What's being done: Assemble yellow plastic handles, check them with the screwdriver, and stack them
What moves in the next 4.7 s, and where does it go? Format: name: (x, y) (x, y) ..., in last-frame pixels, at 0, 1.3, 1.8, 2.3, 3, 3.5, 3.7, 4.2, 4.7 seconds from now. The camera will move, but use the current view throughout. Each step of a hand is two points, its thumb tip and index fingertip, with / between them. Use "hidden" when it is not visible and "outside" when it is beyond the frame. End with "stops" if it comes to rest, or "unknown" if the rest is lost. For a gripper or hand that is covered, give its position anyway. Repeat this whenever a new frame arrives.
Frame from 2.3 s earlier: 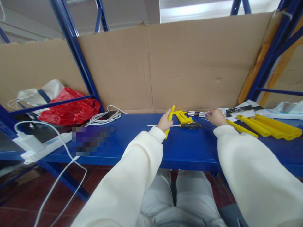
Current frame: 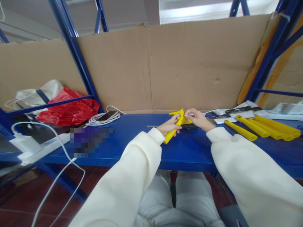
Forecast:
yellow plastic scraper handle: (175, 127) (175, 127) (176, 128) (176, 128) (176, 123) (169, 123) stops
black and yellow screwdriver: (185, 126) (185, 126) (185, 126) (185, 126) (185, 126) (182, 126) (182, 127) (183, 117) (202, 109)
left hand: (182, 128)/(183, 113) (182, 128)/(182, 114) (183, 128)/(184, 113) (184, 127)/(184, 111) (182, 124)/(180, 108) (173, 120)/(171, 108) (173, 120)/(170, 109) stops
right hand: (183, 114)/(186, 116) (183, 114)/(185, 116) (182, 113)/(185, 109) (184, 111)/(183, 109) (182, 114)/(184, 113) (188, 129)/(192, 127) (189, 130)/(192, 127) (190, 115)/(193, 116) (214, 95)/(216, 101)

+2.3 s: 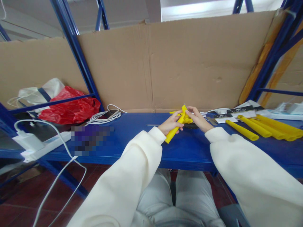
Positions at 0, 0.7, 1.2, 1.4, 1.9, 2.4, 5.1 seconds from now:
yellow plastic scraper handle: (176, 127) (176, 123) (169, 122) stops
black and yellow screwdriver: (186, 125) (186, 125) (183, 125) (183, 126) (184, 116) (203, 108) (215, 104)
left hand: (184, 126)/(185, 110) (182, 123)/(181, 108) (174, 120)/(171, 107) (174, 120)/(171, 108) (173, 118)/(168, 108) (173, 119)/(170, 109) (173, 122)/(170, 113)
right hand: (184, 110)/(184, 109) (182, 114)/(185, 112) (188, 128)/(192, 126) (190, 129)/(193, 127) (191, 115)/(194, 115) (216, 94)/(217, 100) (230, 98)/(230, 101)

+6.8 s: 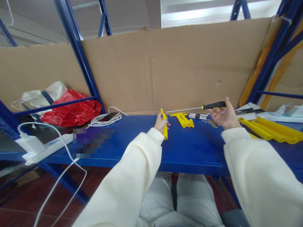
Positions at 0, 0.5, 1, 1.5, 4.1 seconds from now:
right hand: (228, 99)/(218, 104) (224, 100)/(221, 104) (224, 100)/(222, 105) (229, 99)/(223, 102) (223, 98)/(228, 107)

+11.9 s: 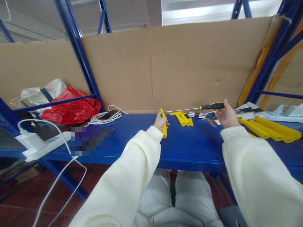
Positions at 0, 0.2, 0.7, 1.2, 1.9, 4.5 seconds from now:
black and yellow screwdriver: (203, 107) (203, 107) (201, 105) (201, 105) (201, 105) (197, 121)

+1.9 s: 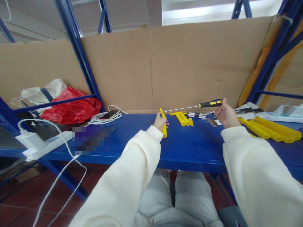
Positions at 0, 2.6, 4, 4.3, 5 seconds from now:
black and yellow screwdriver: (202, 105) (197, 121) (197, 126) stops
left hand: (166, 121)/(162, 112) (168, 121)/(164, 110) (172, 123)/(168, 117) (172, 124)/(170, 118) (169, 122)/(168, 116)
right hand: (220, 95)/(224, 105) (206, 115)/(206, 115) unknown

